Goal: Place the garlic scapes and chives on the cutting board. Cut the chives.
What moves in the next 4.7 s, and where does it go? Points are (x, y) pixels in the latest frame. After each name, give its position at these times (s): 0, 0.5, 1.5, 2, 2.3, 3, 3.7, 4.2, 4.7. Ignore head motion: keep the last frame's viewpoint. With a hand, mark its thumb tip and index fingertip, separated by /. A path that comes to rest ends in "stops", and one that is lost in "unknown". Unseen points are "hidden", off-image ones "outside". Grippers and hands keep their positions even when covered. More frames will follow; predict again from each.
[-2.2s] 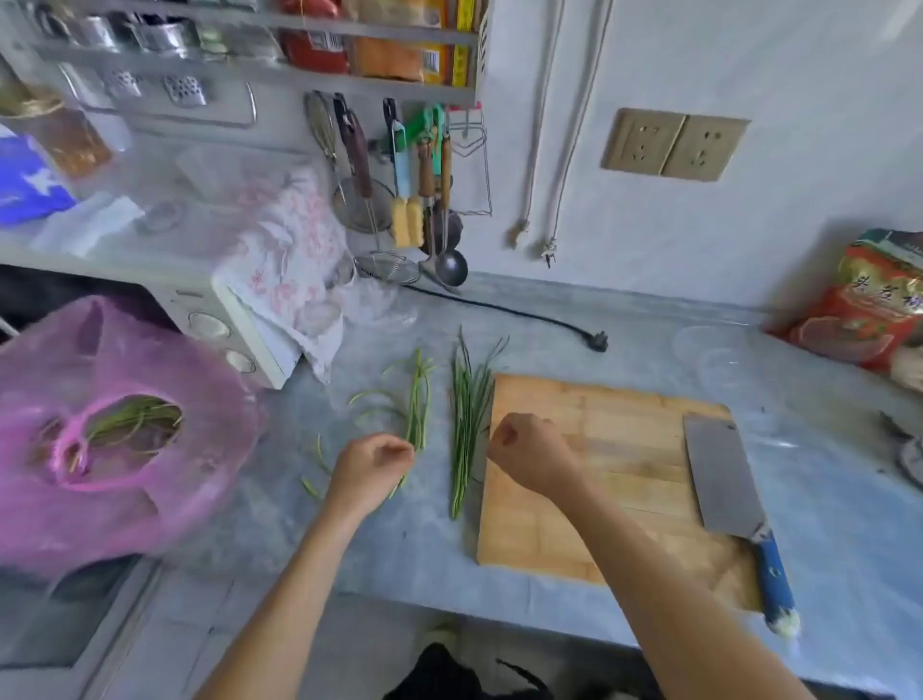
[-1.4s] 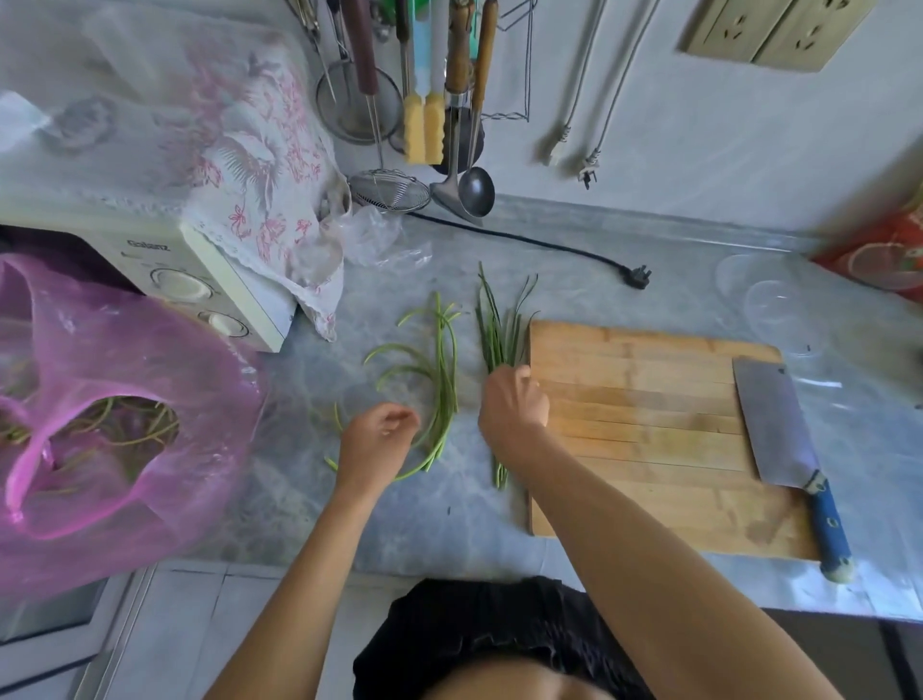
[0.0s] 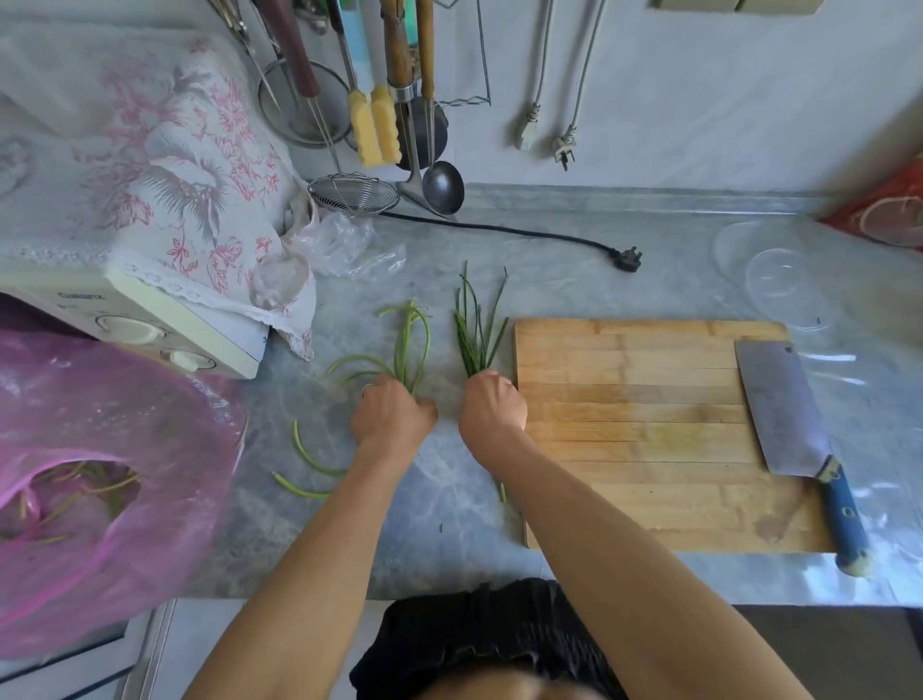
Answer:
bunch of curly light-green garlic scapes: (399, 390) (390, 386) (653, 409) (728, 440) (819, 465) (814, 460) (864, 457) stops
bunch of dark-green chives: (482, 372) (493, 380) (715, 409) (773, 432) (752, 424) (740, 427) (740, 427) (741, 429) (726, 414)
cleaver with blue handle: (793, 430) (793, 430) (793, 430) (793, 430) (793, 430) (793, 430) (793, 430) (800, 441) (856, 412)
left hand: (418, 404)/(389, 401) (399, 400)/(390, 403) (602, 361)/(597, 394) (638, 412)/(614, 413) (685, 422)/(682, 417) (682, 434)/(675, 401) (680, 424)/(684, 401) (733, 427)/(726, 438) (745, 417)/(755, 421)
right hand: (484, 413)/(494, 385) (483, 392)/(484, 394) (718, 414)/(707, 424) (787, 441)/(798, 453) (769, 443)/(770, 446) (837, 480)/(835, 457) (802, 450)/(796, 440) (851, 497)/(871, 506) (890, 472)/(893, 481)

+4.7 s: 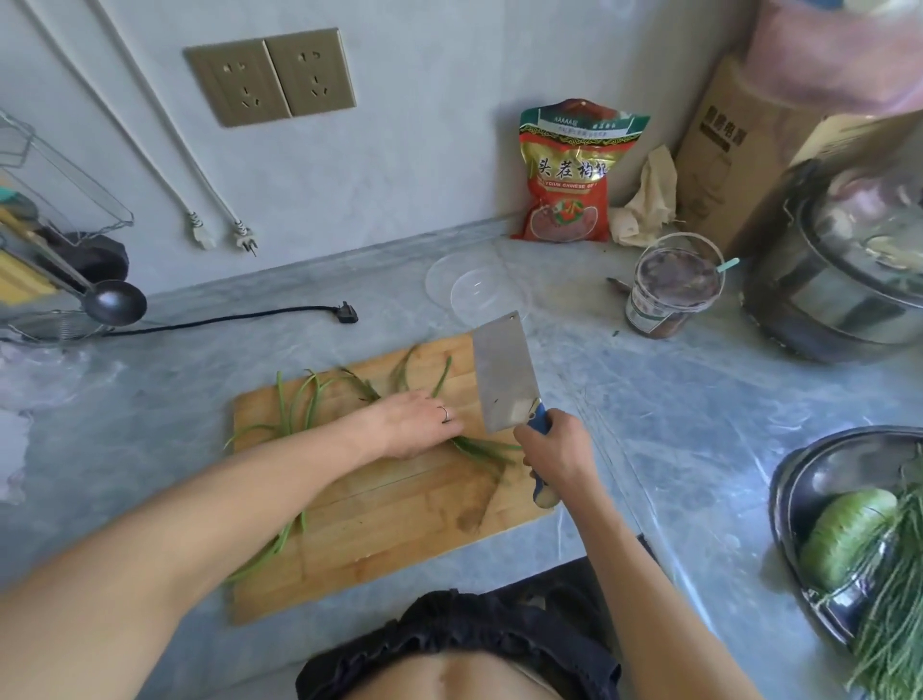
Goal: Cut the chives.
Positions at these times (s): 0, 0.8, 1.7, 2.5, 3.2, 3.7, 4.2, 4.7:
bunch of dark-green chives: (425, 424) (312, 458) (317, 497) (312, 502) (323, 499) (334, 491) (349, 481) (350, 479)
cleaver with blue handle: (512, 390) (437, 383) (427, 416) (460, 404) (447, 409) (458, 399) (448, 408) (450, 406)
left hand: (428, 423)/(450, 422) (335, 453)/(341, 431) (395, 456)/(393, 435) (386, 461)/(385, 454) (391, 466)/(391, 448) (398, 451)/(408, 436) (415, 446)/(415, 430) (418, 440)/(422, 430)
right hand: (525, 435)/(534, 441) (453, 425)/(456, 427) (469, 460)/(470, 455) (495, 449)/(498, 450) (490, 455)/(490, 454) (492, 445)/(498, 451) (467, 442)/(486, 459) (469, 435)/(469, 440)

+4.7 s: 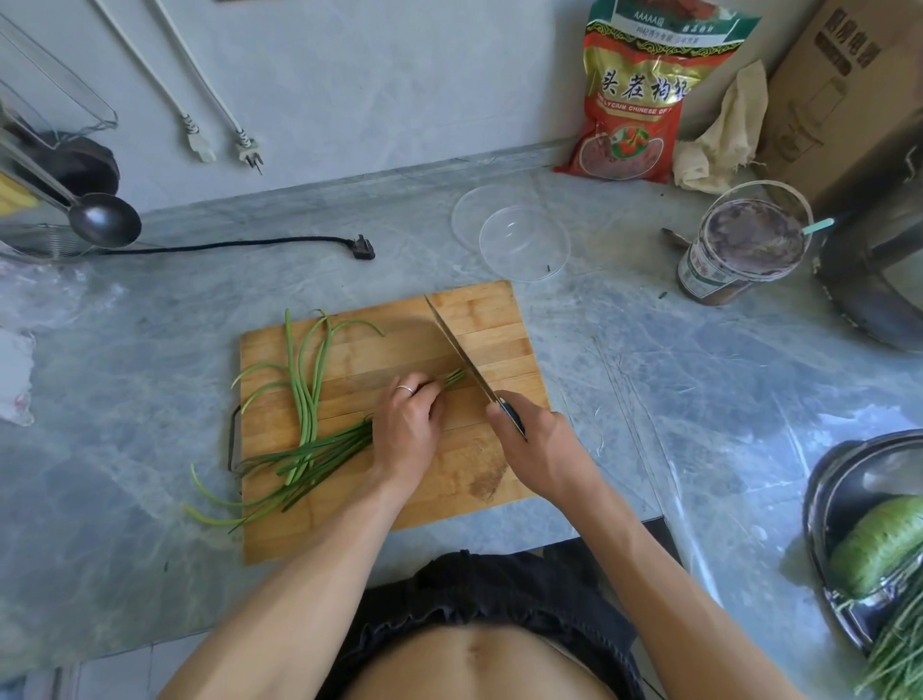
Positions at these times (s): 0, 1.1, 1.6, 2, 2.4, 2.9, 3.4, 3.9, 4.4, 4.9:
cleaver with blue handle: (472, 367) (446, 376) (451, 369) (450, 373) (454, 369) (451, 362) (444, 380) (439, 380) (431, 373) (438, 382)
right hand: (491, 405)/(491, 409) (485, 412)/(497, 447) (482, 401)/(487, 435) (479, 407)/(480, 431) (480, 398)/(484, 426) (478, 393)/(481, 425) (475, 416)/(484, 450) (465, 418)/(474, 442) (453, 410)/(460, 431) (457, 421)/(467, 439)

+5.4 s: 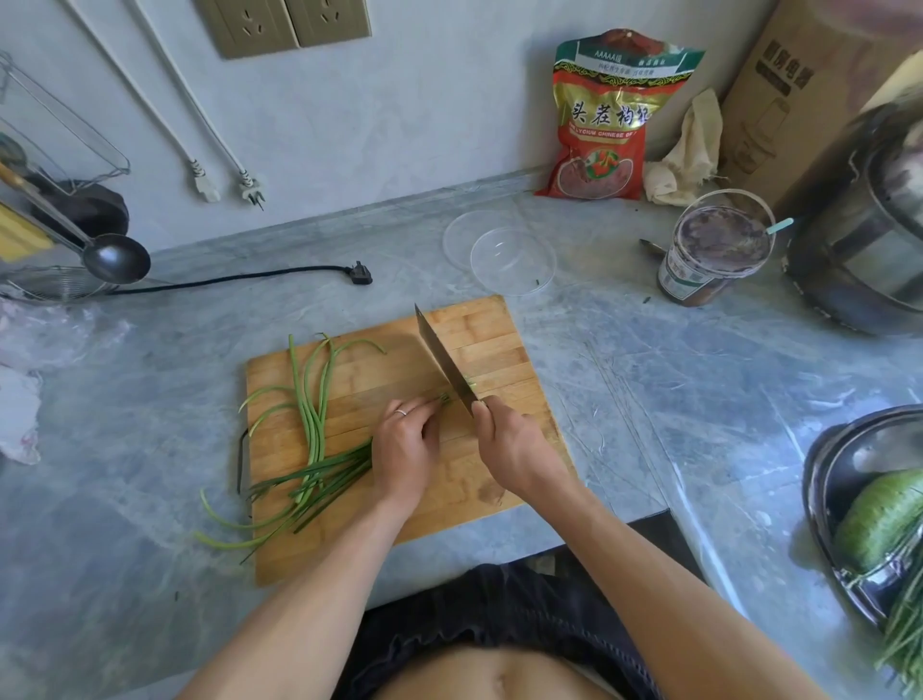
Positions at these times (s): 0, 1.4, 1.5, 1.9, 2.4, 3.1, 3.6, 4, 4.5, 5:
bunch of dark-green chives: (365, 455) (362, 459) (362, 458) (360, 458) (355, 461) (353, 465) (353, 463) (353, 463) (345, 468) (347, 473)
cleaver with blue handle: (454, 372) (434, 389) (437, 397) (439, 387) (442, 390) (426, 401) (431, 403) (433, 396) (442, 390) (425, 410)
left hand: (429, 421)/(441, 404) (431, 421)/(444, 404) (430, 422)/(444, 403) (426, 421)/(440, 403) (419, 426)/(430, 419) (416, 427)/(432, 406) (416, 432)/(433, 409) (411, 430)/(431, 409) (419, 423)/(422, 414) (406, 436)/(423, 411)
right hand: (477, 401)/(487, 433) (456, 421)/(468, 441) (462, 432)/(474, 452) (461, 421)/(472, 450) (470, 426)/(484, 463) (453, 436)/(467, 465) (453, 443)/(468, 467) (457, 432)/(468, 462) (467, 426)/(482, 463) (454, 445)/(469, 482)

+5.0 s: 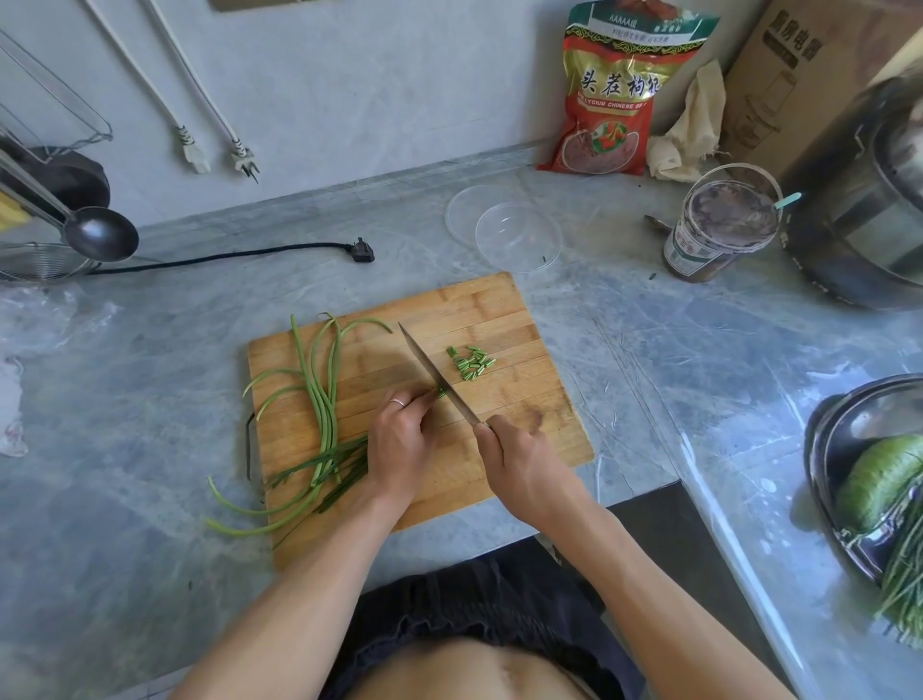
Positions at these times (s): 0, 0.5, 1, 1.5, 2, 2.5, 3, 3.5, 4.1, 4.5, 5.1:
cleaver with blue handle: (447, 388) (440, 389) (443, 382) (456, 366) (452, 379) (448, 381) (446, 383) (441, 384) (456, 365) (443, 386) (434, 391)
right hand: (478, 423)/(495, 459) (467, 426)/(480, 454) (467, 421)/(480, 451) (482, 395)/(494, 430) (484, 414)/(502, 451) (478, 419)/(496, 453) (473, 423)/(489, 457) (463, 422)/(473, 448) (481, 397)/(492, 430) (475, 425)/(493, 460) (460, 431)/(478, 457)

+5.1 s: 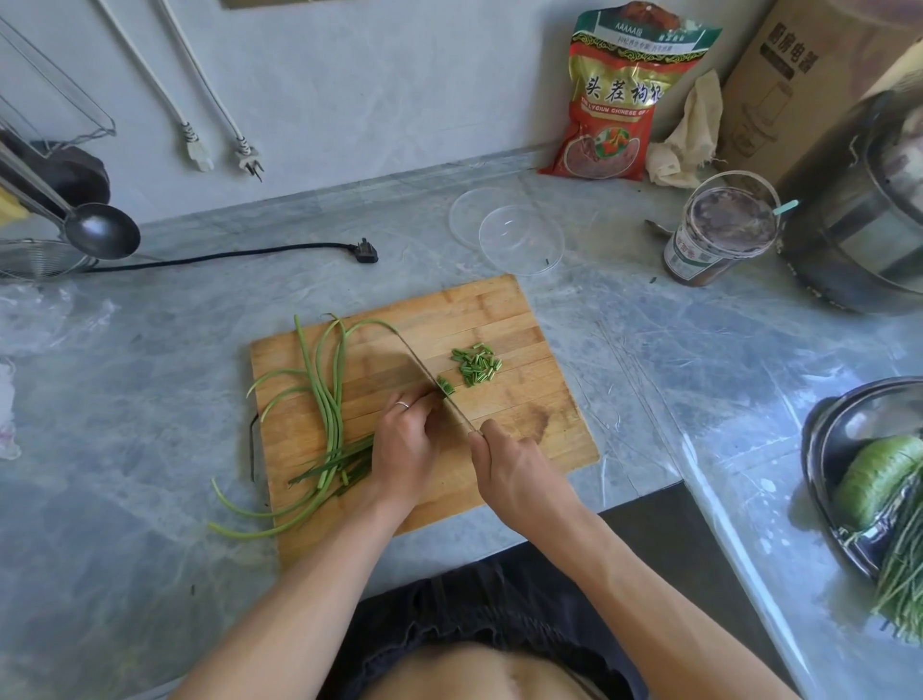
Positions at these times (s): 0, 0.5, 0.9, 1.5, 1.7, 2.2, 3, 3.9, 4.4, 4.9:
cleaver with blue handle: (444, 393) (455, 397) (458, 376) (458, 387) (456, 391) (450, 391) (449, 383) (458, 397) stops
right hand: (471, 432)/(489, 458) (482, 433)/(496, 463) (481, 407)/(493, 441) (492, 423)/(510, 456) (485, 425)/(501, 459) (477, 428)/(496, 454) (472, 416)/(484, 448) (491, 434)/(507, 471) (475, 438)/(491, 466) (480, 432)/(492, 462)

